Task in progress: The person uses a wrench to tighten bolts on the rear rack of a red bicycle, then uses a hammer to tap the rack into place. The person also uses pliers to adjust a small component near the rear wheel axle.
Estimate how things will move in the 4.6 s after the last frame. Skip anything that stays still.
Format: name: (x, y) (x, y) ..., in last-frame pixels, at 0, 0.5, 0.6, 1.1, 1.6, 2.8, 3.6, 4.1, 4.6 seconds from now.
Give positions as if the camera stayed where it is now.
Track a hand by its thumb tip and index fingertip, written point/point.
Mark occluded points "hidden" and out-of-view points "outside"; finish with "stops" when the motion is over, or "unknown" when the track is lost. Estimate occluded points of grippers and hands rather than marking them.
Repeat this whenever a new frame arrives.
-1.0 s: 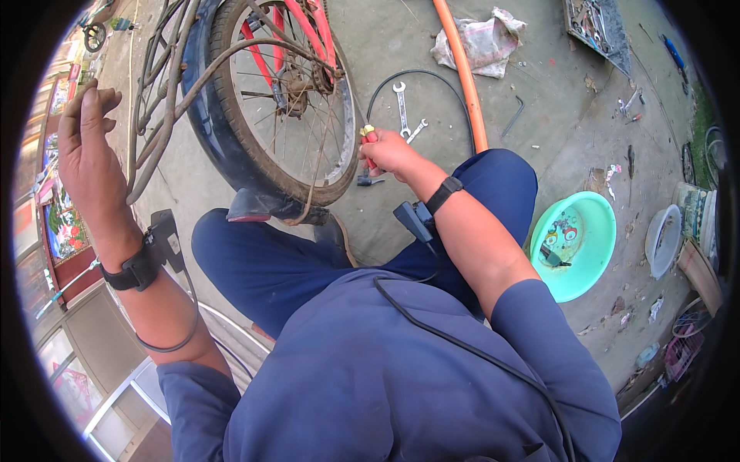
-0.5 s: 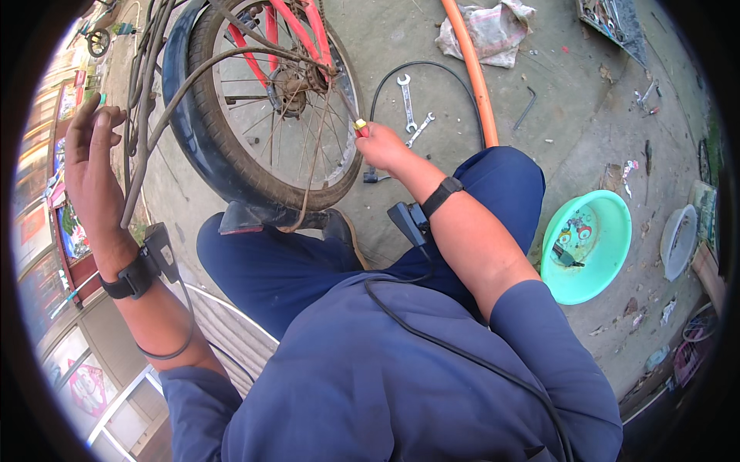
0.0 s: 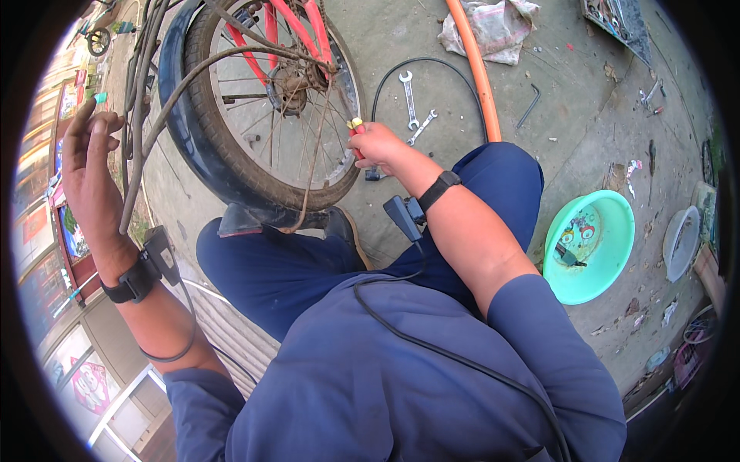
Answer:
red and yellow handled pliers: (356, 127) (349, 129) (348, 129) (350, 129) (363, 115) (368, 109) hidden hidden hidden
red bicycle with rear rack: (286, 85) (285, 85) (285, 85) (285, 85) (284, 85) hidden (258, 94) (234, 104) (228, 108)
left hand: (101, 121)/(96, 101) (99, 125)/(93, 104) (100, 125)/(93, 104) (100, 129)/(91, 105) (99, 136)/(89, 108) unknown
right hand: (349, 143)/(347, 141) (346, 142)/(341, 139) (347, 141)/(340, 139) (349, 141)/(340, 140) (366, 133)/(365, 131) (374, 121)/(374, 119) (384, 137)/(395, 126) (344, 82)/(340, 88) (351, 81)/(345, 87)

